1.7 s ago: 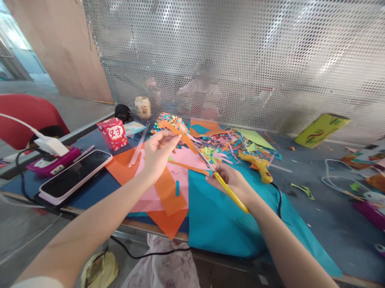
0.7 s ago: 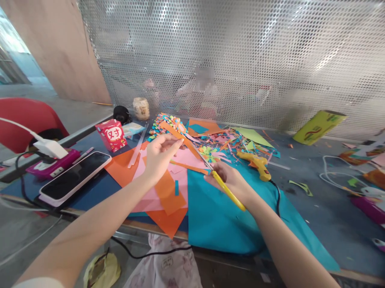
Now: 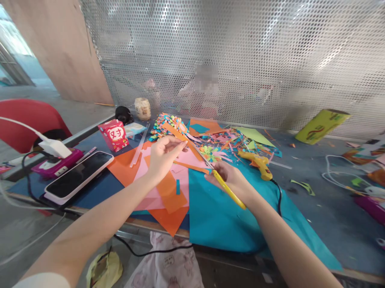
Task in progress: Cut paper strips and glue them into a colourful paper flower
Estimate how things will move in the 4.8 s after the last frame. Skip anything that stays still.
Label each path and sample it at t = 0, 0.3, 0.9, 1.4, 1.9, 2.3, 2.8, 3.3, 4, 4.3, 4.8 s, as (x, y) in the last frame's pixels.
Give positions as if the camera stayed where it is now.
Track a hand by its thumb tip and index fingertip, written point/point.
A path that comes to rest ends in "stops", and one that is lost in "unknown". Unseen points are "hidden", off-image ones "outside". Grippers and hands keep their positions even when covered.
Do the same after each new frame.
yellow and red scissors: (215, 173) (215, 172) (215, 172) (216, 173) (219, 168) (229, 164) (234, 165) (251, 158) (221, 171) stops
orange paper strip: (185, 142) (184, 143) (185, 143) (191, 150) (196, 156) (205, 182) (206, 184) (205, 143) (201, 139) (203, 142) (184, 145)
left hand: (188, 142)/(183, 145) (188, 143)/(183, 145) (189, 145)/(185, 149) (194, 149)/(188, 153) (198, 155)/(192, 157) (205, 191)/(201, 191) (211, 185)/(206, 186) (195, 157)/(196, 162) (190, 149)/(190, 155) (193, 151)/(194, 156) (185, 140)/(184, 141)
right hand: (203, 177)/(214, 175) (203, 178)/(215, 176) (203, 177)/(215, 177) (202, 177)/(214, 176) (205, 171)/(219, 172) (211, 165)/(218, 164) (212, 169)/(224, 160) (228, 155)/(244, 155) (208, 173)/(218, 170) (208, 172)/(219, 172) (209, 172)/(223, 171)

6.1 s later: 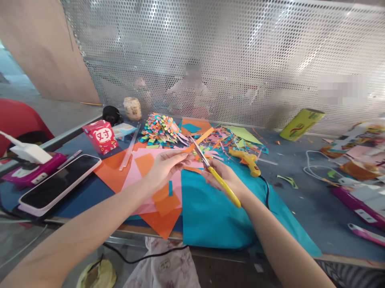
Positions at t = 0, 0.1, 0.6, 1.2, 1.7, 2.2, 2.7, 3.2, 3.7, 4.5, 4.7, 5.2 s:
yellow and red scissors: (210, 168) (209, 168) (221, 160) (215, 161) (214, 161) (229, 154) (233, 151) (220, 159) (217, 163) (213, 166) (210, 169) (208, 173)
orange paper strip: (190, 169) (190, 169) (190, 169) (190, 169) (183, 151) (186, 169) (186, 169) (189, 157) (189, 162) (184, 155) (168, 140) (171, 140)
left hand: (186, 154)/(189, 154) (185, 154)/(188, 155) (173, 158)/(174, 149) (178, 167)/(183, 162) (179, 159)/(181, 153) (198, 155)/(191, 160) (205, 159)/(206, 145) (187, 162)/(189, 159) (183, 162)/(184, 158) (190, 161)/(187, 173) (178, 149)/(175, 157) (179, 150)/(176, 158)
right hand: (197, 173)/(206, 173) (197, 173)/(208, 173) (207, 160)/(219, 164) (207, 162)/(216, 164) (206, 162)/(215, 163) (222, 150)/(227, 153) (225, 150)/(232, 153) (207, 160)/(217, 158) (202, 171)/(212, 162) (197, 171)/(206, 165) (199, 174)/(209, 169) (198, 177)/(206, 174)

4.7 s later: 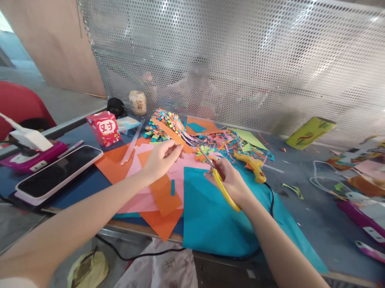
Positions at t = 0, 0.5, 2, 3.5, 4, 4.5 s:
yellow and red scissors: (215, 171) (213, 175) (212, 177) (218, 169) (239, 140) (247, 134)
orange paper strip: (175, 137) (178, 137) (181, 142) (189, 153) (191, 155) (194, 155)
left hand: (184, 147)/(180, 155) (185, 149)/(182, 156) (190, 155)/(184, 163) (194, 166)/(193, 171) (190, 165)/(188, 175) (185, 166)/(182, 168)
right hand: (203, 175)/(214, 171) (202, 178)/(210, 176) (200, 181)/(212, 179) (204, 172)/(217, 175) (226, 140)/(237, 147) (232, 132)/(237, 144)

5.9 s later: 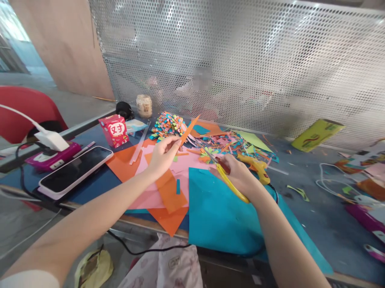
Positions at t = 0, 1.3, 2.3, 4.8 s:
yellow and red scissors: (219, 167) (221, 162) (206, 165) (249, 119)
orange paper strip: (188, 132) (193, 152) (195, 181) (201, 154)
left hand: (182, 141)/(182, 145) (186, 157)/(187, 160) (194, 181)/(192, 185) (193, 159)/(195, 157)
right hand: (209, 168)/(220, 167) (211, 165)/(220, 162) (202, 166)/(207, 160) (240, 121)/(247, 119)

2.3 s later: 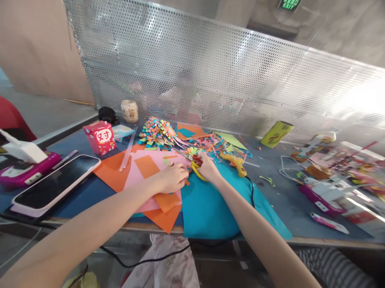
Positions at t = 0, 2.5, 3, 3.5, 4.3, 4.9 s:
yellow and red scissors: (194, 165) (225, 122) (203, 155) (215, 157) (207, 163) (204, 167)
orange paper strip: (185, 180) (190, 155) (186, 169) (184, 139) (180, 150) (173, 152)
left hand: (185, 180)/(184, 184) (183, 160)/(185, 158) (193, 167)/(188, 166) (180, 149)/(177, 147) (179, 151)/(177, 150) (175, 151)/(175, 150)
right hand: (190, 166)/(195, 160) (220, 124)/(225, 122) (188, 160)/(200, 154) (203, 158)/(214, 156) (196, 168)/(208, 169) (204, 169)/(207, 165)

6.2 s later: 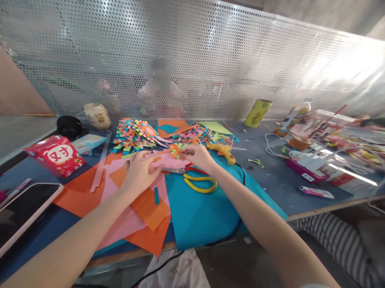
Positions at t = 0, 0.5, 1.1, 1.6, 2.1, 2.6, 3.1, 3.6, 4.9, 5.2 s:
orange paper strip: (156, 159) (158, 160) (164, 164) (168, 167) (174, 169) (164, 158) (141, 149) (157, 158) (154, 161) (154, 160)
colourful paper flower: (177, 150) (178, 150) (178, 151) (187, 143) (178, 163) (172, 150) (171, 170) (168, 176) (172, 173) (172, 173)
left hand: (161, 165)/(160, 157) (159, 159)/(157, 161) (160, 162)/(160, 161) (164, 163)/(165, 163) (168, 165)/(169, 165) (156, 155)/(157, 154) (145, 148)/(142, 145) (160, 157)/(157, 155) (156, 163)/(163, 161) (162, 165)/(161, 166)
right hand: (180, 156)/(177, 156) (179, 161)/(177, 153) (178, 158)/(178, 151) (193, 136)/(190, 135) (182, 146)/(180, 147) (177, 162)/(178, 151) (181, 175)/(178, 163) (181, 177)/(170, 165) (185, 172)/(173, 159) (184, 173)/(173, 161)

